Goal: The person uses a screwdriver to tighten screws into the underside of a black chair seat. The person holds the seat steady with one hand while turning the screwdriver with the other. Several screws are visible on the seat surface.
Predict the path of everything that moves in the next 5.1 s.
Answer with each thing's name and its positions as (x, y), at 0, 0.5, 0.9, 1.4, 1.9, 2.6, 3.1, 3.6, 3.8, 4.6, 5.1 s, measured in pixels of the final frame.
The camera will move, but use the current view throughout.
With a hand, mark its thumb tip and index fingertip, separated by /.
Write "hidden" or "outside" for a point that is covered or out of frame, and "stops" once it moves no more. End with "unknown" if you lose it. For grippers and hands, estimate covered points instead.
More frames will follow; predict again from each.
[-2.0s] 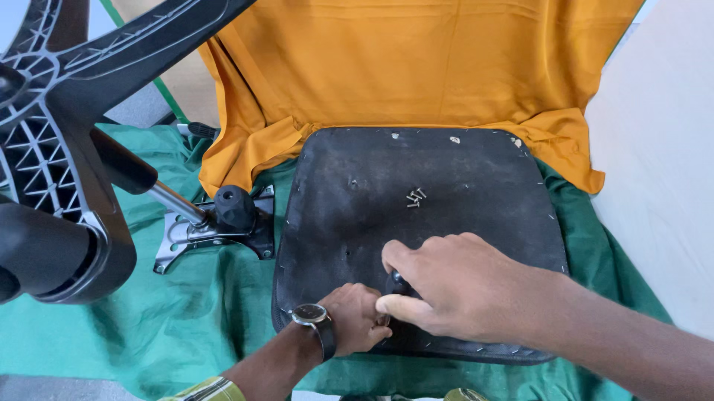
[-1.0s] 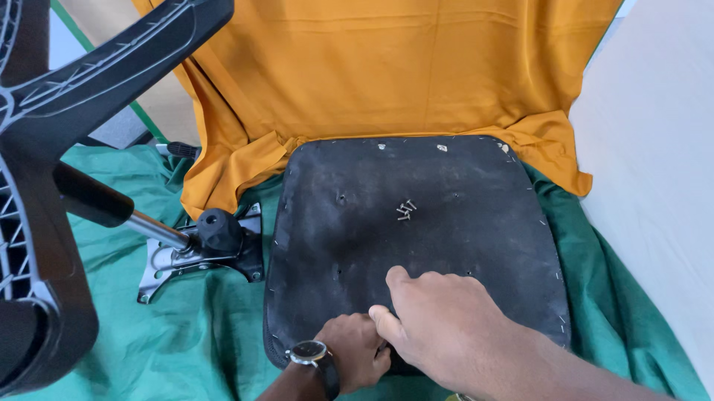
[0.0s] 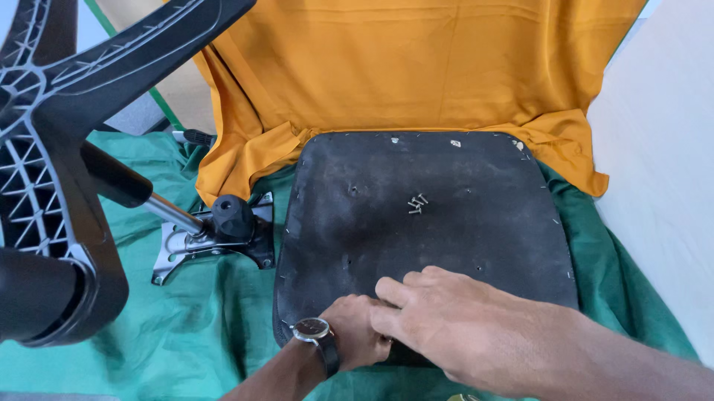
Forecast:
black-handled screwdriver: hidden (401, 298) (395, 329) (403, 316) (396, 321) (395, 332) (397, 320) (404, 313) (398, 312) (407, 308) (393, 320)
left hand: (386, 339)/(389, 330) (386, 348)/(382, 343) (381, 347)/(382, 338) (369, 343)/(376, 320) (386, 342)/(379, 339) (395, 346)/(390, 343) (388, 345)/(399, 330) (389, 341)/(391, 333) (388, 338)/(393, 327) (393, 341)/(392, 328) (384, 354)/(379, 345)
right hand: (444, 347)/(385, 331) (374, 314)/(404, 288) (376, 288)/(408, 287) (398, 303)/(389, 275) (421, 333)/(388, 311) (382, 299)/(416, 293) (387, 317)/(404, 291) (417, 326)/(407, 307) (426, 317)/(411, 303) (405, 268)/(436, 270) (377, 292)/(404, 276)

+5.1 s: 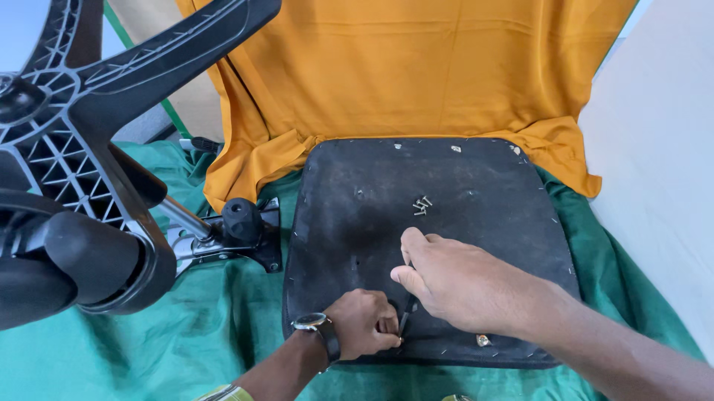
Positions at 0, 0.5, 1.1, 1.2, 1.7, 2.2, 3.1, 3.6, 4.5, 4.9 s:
black-handled screwdriver: (409, 303) (402, 291) (408, 286) (408, 285) (392, 285) (417, 289) (401, 316) (407, 302) (408, 295) (407, 295)
left hand: (396, 344)/(390, 337) (393, 341)/(391, 332) (393, 341)/(392, 337) (391, 340)/(391, 336) (394, 342)/(381, 334) (396, 339)/(394, 327) (400, 344)/(389, 339) (401, 332)/(395, 318) (396, 355)/(396, 338) (394, 348)/(392, 343)
right hand: (394, 276)/(417, 262) (400, 305)/(388, 275) (390, 284)/(411, 255) (386, 273)/(417, 263) (391, 288)/(391, 270) (429, 300)/(409, 269) (394, 310)/(386, 280) (434, 306)/(373, 286) (394, 274)/(427, 267) (391, 280)/(414, 261)

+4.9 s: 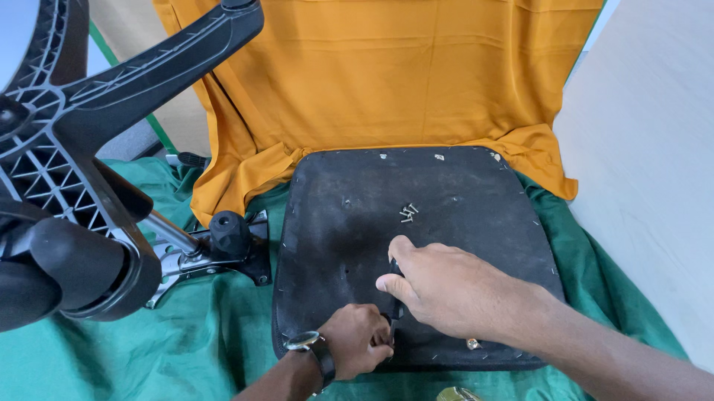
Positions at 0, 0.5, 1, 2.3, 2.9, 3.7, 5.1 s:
black-handled screwdriver: (397, 299) (392, 312) (391, 311) (402, 315) (402, 308) (402, 298) (394, 319)
left hand: (387, 354)/(384, 349) (388, 348)/(382, 348) (390, 351)/(380, 346) (394, 352)/(383, 341) (388, 349)/(382, 342) (387, 334)/(398, 315) (391, 326)/(387, 320)
right hand: (381, 285)/(403, 265) (377, 301)/(371, 274) (395, 307)/(378, 279) (388, 278)/(421, 262) (385, 328)/(391, 302) (408, 317)/(386, 286) (382, 303)/(403, 287)

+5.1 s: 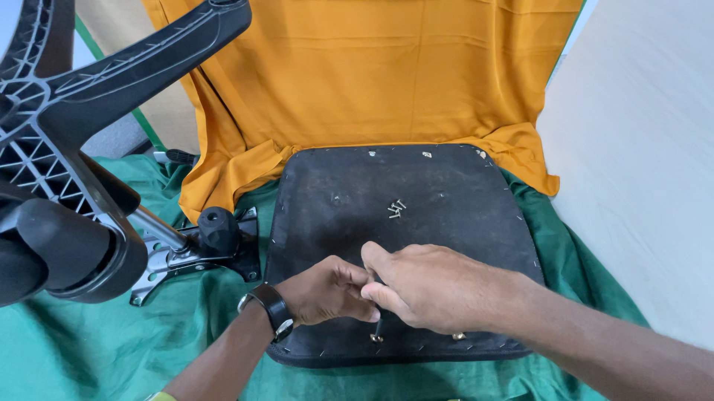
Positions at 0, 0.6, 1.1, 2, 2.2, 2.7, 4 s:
black-handled screwdriver: (379, 312) (375, 301) (377, 301) (375, 295) (377, 293) (395, 294) (378, 294)
left hand: (377, 319)/(373, 313) (379, 327)/(355, 318) (393, 310)/(370, 306) (378, 316)/(377, 309) (379, 315)/(379, 306) (389, 315)/(384, 309) (377, 313)/(385, 298)
right hand: (367, 295)/(388, 280) (386, 315)/(359, 295) (361, 281)/(400, 265) (363, 293)/(385, 275) (369, 298)/(378, 277) (405, 305)/(379, 290) (363, 291)/(390, 269)

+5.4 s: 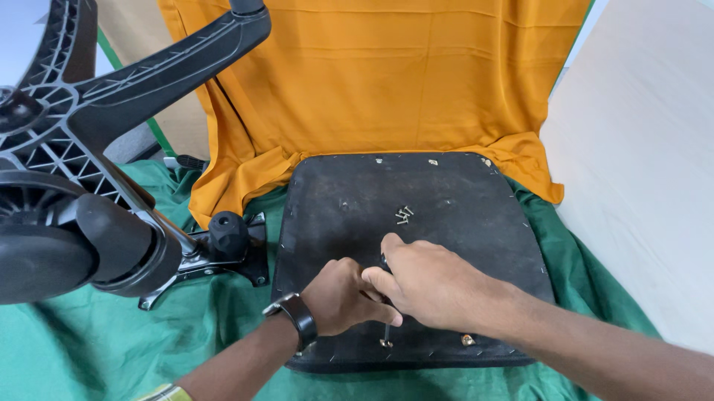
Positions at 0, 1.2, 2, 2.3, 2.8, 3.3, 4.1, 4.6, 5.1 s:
black-handled screwdriver: (388, 303) (393, 288) (386, 302) (389, 311) (395, 328) (395, 297) (385, 308) (404, 311) (405, 281)
left hand: (390, 321)/(374, 312) (394, 322)/(390, 311) (395, 329)/(381, 315) (386, 342)/(400, 321) (390, 344)/(393, 336) (394, 333)/(396, 319) (397, 332)/(385, 323) (399, 339)/(379, 332) (407, 316)/(385, 313)
right hand: (369, 275)/(401, 271) (412, 289)/(374, 267) (366, 288)/(395, 279) (366, 334)/(378, 309) (409, 343)/(401, 325) (376, 314)/(398, 291) (393, 325)/(397, 305) (420, 326)/(394, 315) (384, 278)/(422, 259)

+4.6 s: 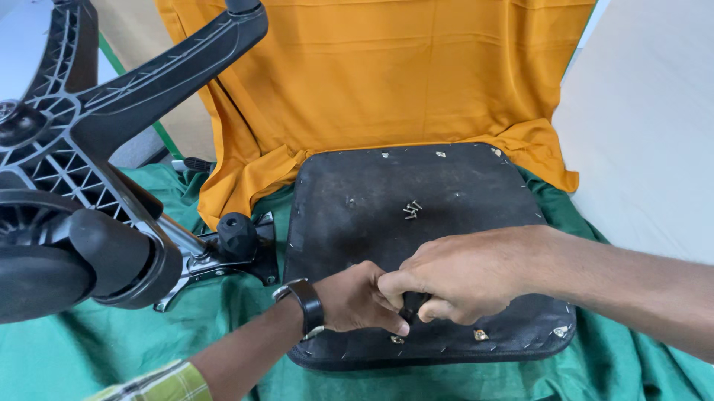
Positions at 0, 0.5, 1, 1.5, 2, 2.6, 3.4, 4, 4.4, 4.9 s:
black-handled screwdriver: (412, 305) (412, 274) (398, 296) (402, 292) (407, 288) (389, 305) (401, 286) (393, 287) (398, 287) (396, 280)
left hand: (408, 333)/(388, 326) (416, 309)/(394, 307) (400, 307)/(405, 294) (400, 341)/(408, 328) (416, 324)/(386, 311) (397, 341)/(392, 323) (420, 320)/(387, 304) (391, 321)/(398, 309) (407, 319)/(385, 310) (398, 317)/(392, 306)
right hand: (428, 320)/(402, 310) (390, 272)/(429, 251) (390, 270)/(406, 256) (437, 337)/(410, 333) (385, 290)/(422, 269) (387, 327)/(384, 302) (383, 275)/(380, 244) (396, 294)/(364, 265) (379, 274)/(412, 272) (387, 275)/(391, 248)

